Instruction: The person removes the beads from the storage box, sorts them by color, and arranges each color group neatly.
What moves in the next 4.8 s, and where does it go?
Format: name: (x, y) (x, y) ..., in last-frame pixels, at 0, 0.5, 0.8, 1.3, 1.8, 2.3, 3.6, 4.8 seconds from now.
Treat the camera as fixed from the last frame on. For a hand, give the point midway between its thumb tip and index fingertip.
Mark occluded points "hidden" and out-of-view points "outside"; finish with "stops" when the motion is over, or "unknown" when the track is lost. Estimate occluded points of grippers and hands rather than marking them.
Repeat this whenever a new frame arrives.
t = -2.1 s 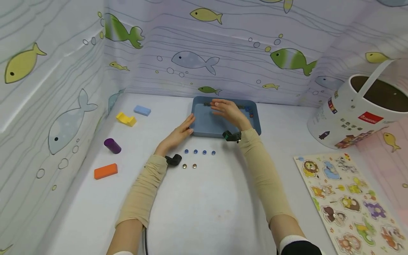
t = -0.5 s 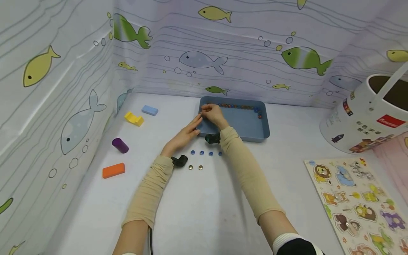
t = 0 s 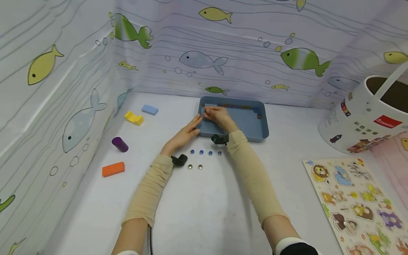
amber glass bead: (206, 115) (213, 117) (213, 137) (211, 166) stops
right hand: (202, 108) (209, 113) (208, 132) (206, 166) (204, 170) (204, 170) (214, 100) (199, 105)

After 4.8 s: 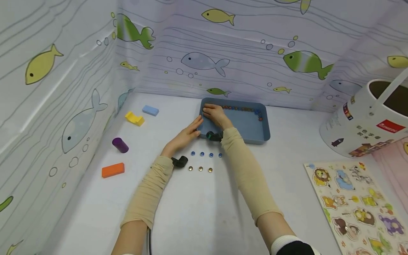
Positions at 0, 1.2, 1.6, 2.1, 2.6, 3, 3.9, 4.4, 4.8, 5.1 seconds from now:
amber glass bead: hidden (219, 115) (226, 136) (226, 162) (222, 169) stops
right hand: (200, 106) (217, 107) (222, 130) (222, 160) (216, 170) (215, 172) (236, 151) (233, 113) (223, 96) (218, 99)

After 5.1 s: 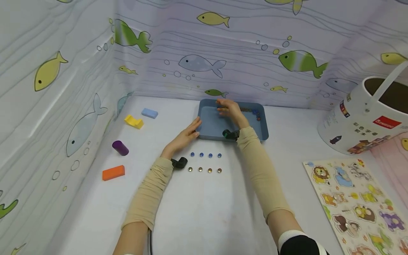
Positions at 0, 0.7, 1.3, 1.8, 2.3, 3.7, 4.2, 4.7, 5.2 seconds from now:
blue glass bead: hidden hidden (220, 111) (228, 113) (234, 121) (228, 156) stops
right hand: (216, 100) (215, 108) (216, 105) (226, 108) (230, 119) (223, 157) (229, 144) (230, 108) (215, 102)

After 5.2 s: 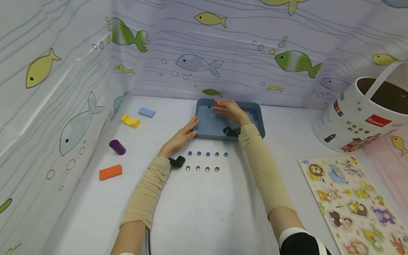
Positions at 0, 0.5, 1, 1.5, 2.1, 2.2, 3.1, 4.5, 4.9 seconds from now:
orange glass bead: (209, 106) (209, 106) (202, 106) (200, 115) (204, 114) (205, 113) (224, 115) (227, 169) (226, 169)
right hand: (213, 101) (206, 103) (201, 104) (194, 113) (199, 111) (200, 109) (219, 112) (220, 170) (221, 165)

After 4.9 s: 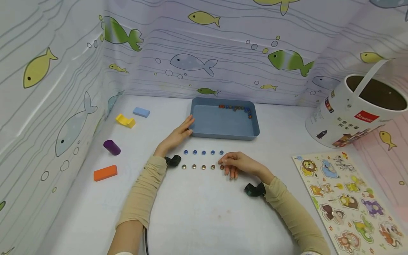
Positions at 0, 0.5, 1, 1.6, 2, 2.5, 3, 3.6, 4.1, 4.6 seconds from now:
orange glass bead: (221, 106) (221, 106) (221, 107) (221, 107) (221, 107) (221, 109) (225, 109) (236, 136) (233, 169) (232, 169)
right hand: (217, 163) (227, 124) (219, 99) (218, 102) (216, 106) (217, 108) (221, 108) (230, 135) (227, 166) (225, 169)

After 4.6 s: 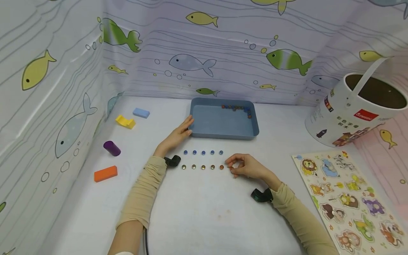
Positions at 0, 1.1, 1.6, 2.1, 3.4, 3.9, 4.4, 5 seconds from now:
orange glass bead: (223, 107) (223, 107) (223, 107) hidden (227, 112) (235, 115) (243, 124) (246, 160)
right hand: (225, 169) (231, 106) (223, 99) (221, 103) (223, 107) (229, 107) (238, 114) (244, 155)

